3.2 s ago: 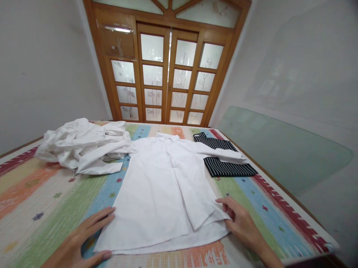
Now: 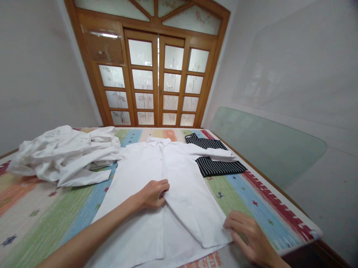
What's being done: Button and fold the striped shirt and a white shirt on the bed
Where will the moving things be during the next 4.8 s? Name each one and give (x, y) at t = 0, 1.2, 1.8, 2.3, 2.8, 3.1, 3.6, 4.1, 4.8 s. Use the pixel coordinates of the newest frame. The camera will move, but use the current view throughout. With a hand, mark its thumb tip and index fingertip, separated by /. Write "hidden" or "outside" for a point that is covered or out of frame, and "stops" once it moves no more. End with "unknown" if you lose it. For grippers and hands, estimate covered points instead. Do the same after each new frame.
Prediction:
left hand: (161, 199)/(163, 197) (154, 225)/(155, 219) (155, 228)/(151, 220) (158, 229)/(151, 221) (161, 230)/(152, 224) (162, 230)/(155, 226) (162, 220)/(157, 226) (170, 232)/(174, 231) (165, 251)/(172, 228)

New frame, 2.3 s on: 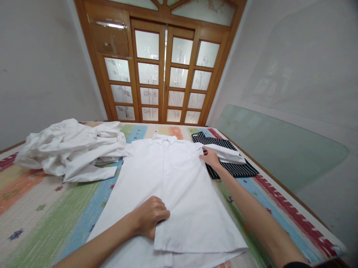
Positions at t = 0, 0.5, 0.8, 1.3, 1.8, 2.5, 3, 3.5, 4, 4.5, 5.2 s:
left hand: (165, 232)/(159, 224) (168, 234)/(159, 226) (170, 234)/(162, 229) (171, 224)/(165, 229) (179, 238)/(184, 237) (174, 258)/(181, 233) (163, 258)/(162, 263) (164, 245)/(160, 247) (145, 178)/(142, 168) (144, 168)/(140, 160) (137, 158)/(132, 158)
right hand: (201, 157)/(201, 149) (201, 154)/(203, 146) (200, 153)/(204, 147) (209, 188)/(207, 171) (221, 208)/(220, 197) (215, 221)/(213, 214) (181, 255)/(179, 255) (184, 256)/(184, 262) outside (196, 249)/(190, 243) (239, 155)/(237, 155)

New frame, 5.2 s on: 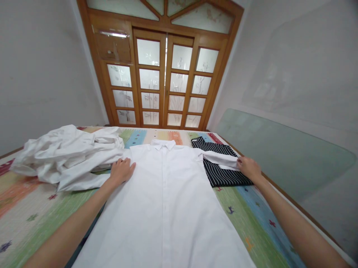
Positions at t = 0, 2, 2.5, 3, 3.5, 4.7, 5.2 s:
left hand: (134, 164)/(129, 165) (165, 168)/(165, 163) (165, 168)/(165, 163) (165, 168)/(165, 163) (165, 168)/(166, 163) (164, 168)/(165, 163) (163, 166)/(162, 161)
right hand: (239, 162)/(238, 161) (210, 147)/(215, 149) (219, 143)/(222, 145) unknown

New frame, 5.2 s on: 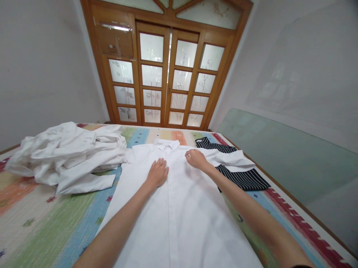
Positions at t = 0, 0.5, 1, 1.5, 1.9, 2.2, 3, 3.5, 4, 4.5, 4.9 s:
left hand: (168, 168)/(166, 162) (164, 168)/(167, 162) (165, 162)/(167, 160) (166, 149)/(167, 149) (166, 147)/(166, 148) stops
right hand: (188, 156)/(186, 158) (165, 150)/(167, 150) (170, 147)/(169, 148) stops

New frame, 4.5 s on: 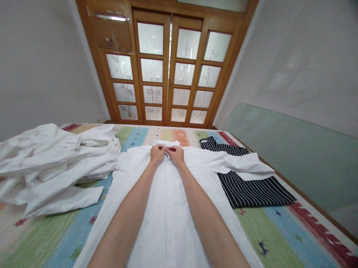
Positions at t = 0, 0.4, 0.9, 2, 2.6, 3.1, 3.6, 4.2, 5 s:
left hand: (165, 148)/(166, 148) (165, 148)/(166, 148) (166, 147)/(167, 148) (166, 148)/(162, 144) (158, 151)/(159, 143) (160, 147)/(162, 147) (159, 152)/(161, 153) (163, 159)/(161, 152) (163, 159)/(163, 156)
right hand: (166, 149)/(166, 150) (167, 150)/(166, 150) (167, 150)/(166, 150) (169, 149)/(168, 149) (169, 151)/(166, 151) (169, 151)/(167, 150) (171, 153)/(170, 147) (181, 150)/(179, 144) (181, 142)/(177, 141)

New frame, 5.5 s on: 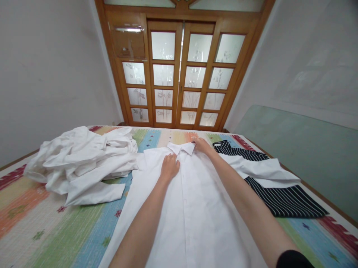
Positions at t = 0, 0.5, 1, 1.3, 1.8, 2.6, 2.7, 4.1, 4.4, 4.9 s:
right hand: (195, 146)/(191, 144) (193, 146)/(191, 144) (193, 147)/(191, 146) (194, 146)/(191, 146) (198, 147)/(195, 149) (185, 155)/(183, 156) (184, 158)/(182, 158) (188, 159)/(183, 157) (194, 154)/(192, 150) (193, 147)/(191, 146)

